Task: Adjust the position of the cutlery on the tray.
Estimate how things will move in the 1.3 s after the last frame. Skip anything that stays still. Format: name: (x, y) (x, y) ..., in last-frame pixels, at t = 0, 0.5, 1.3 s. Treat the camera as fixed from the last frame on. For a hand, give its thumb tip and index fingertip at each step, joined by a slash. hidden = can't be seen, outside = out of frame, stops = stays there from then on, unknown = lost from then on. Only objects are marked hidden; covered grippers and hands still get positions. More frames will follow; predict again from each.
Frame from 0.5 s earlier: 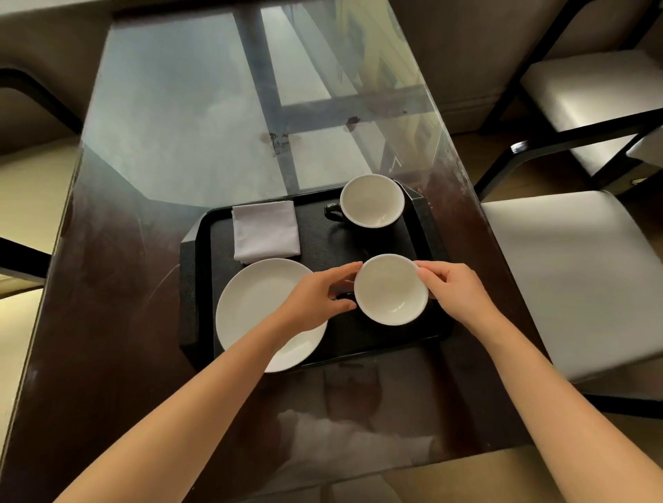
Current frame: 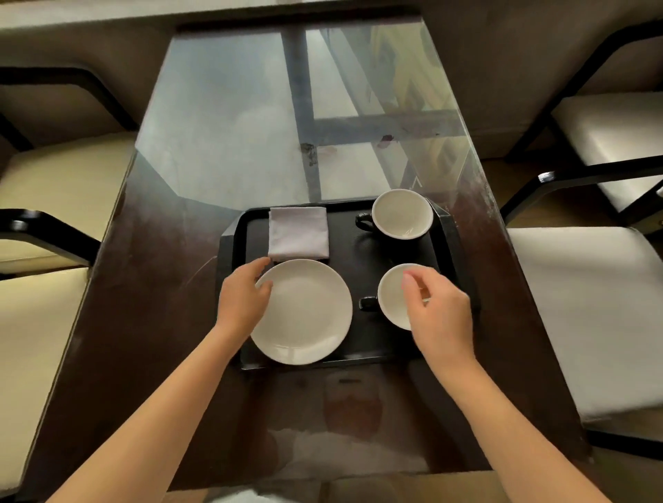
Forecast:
left hand: (268, 279)/(266, 256) (251, 293)/(262, 286) (268, 244)/(274, 222)
right hand: (410, 277)/(401, 276) (337, 333)/(344, 328) (324, 244)/(328, 233)

